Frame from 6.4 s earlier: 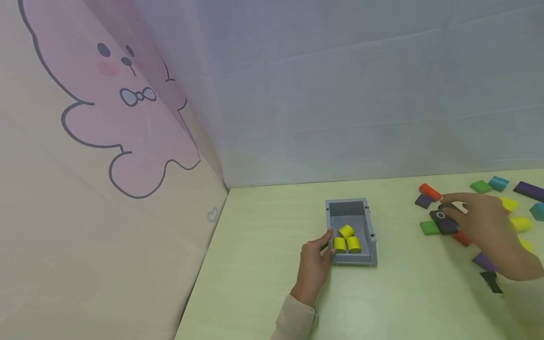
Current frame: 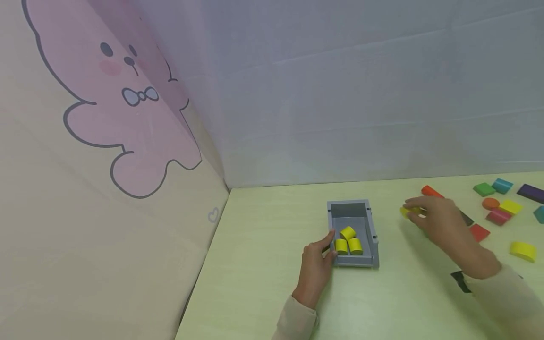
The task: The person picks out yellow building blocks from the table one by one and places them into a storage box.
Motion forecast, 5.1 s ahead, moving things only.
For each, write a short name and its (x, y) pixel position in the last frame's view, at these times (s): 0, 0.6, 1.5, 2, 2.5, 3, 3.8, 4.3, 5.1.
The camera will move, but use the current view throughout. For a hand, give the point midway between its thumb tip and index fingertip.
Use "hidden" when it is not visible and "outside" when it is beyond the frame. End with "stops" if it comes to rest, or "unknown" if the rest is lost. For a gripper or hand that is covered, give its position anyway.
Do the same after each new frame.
yellow cylinder block: (408, 211) (397, 212) (372, 219) (360, 222) (354, 228) (351, 233) (349, 236) hidden hidden
right hand: (405, 214) (394, 216) (369, 221) (356, 227) (351, 230) (349, 234) (348, 237) stops

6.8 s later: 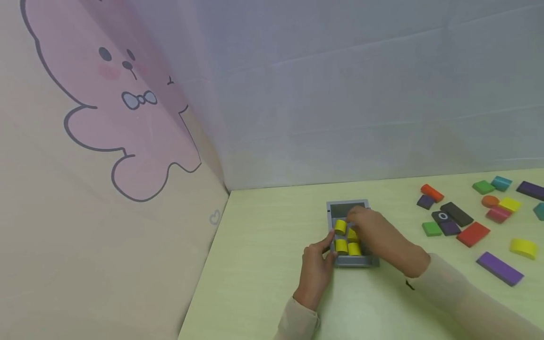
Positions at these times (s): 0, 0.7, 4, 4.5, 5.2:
yellow square block: (510, 204) (510, 204) hidden hidden (497, 183)
right hand: (350, 227) (387, 208) unknown

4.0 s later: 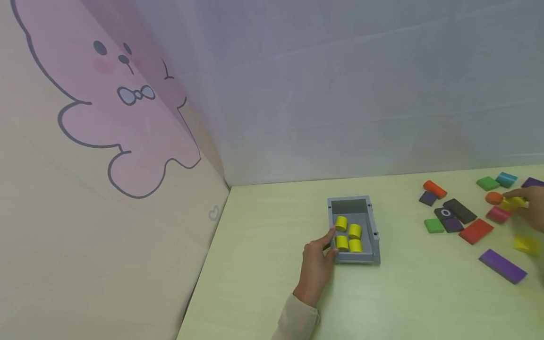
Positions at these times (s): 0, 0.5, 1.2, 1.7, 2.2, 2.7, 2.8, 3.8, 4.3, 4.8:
yellow square block: hidden hidden (502, 187) (464, 186) (436, 189) (408, 193) (401, 195) (363, 206) (356, 210) (353, 211)

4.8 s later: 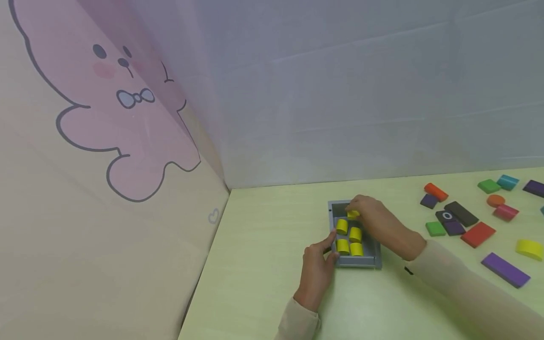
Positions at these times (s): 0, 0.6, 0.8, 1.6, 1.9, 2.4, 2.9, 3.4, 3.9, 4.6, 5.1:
right hand: (350, 216) (348, 219) (348, 222) (346, 223) (347, 224) (347, 226) (347, 225) (356, 215) (373, 209) (405, 205) (431, 210)

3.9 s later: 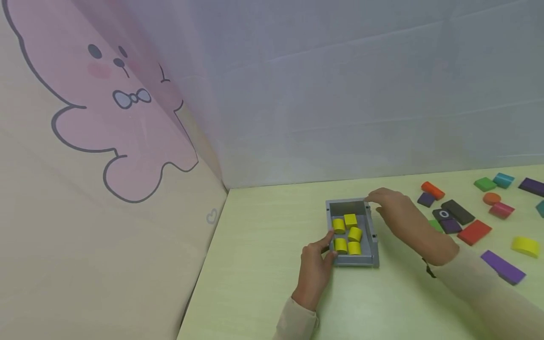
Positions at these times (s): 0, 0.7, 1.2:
right hand: (371, 208) (403, 204) (428, 208)

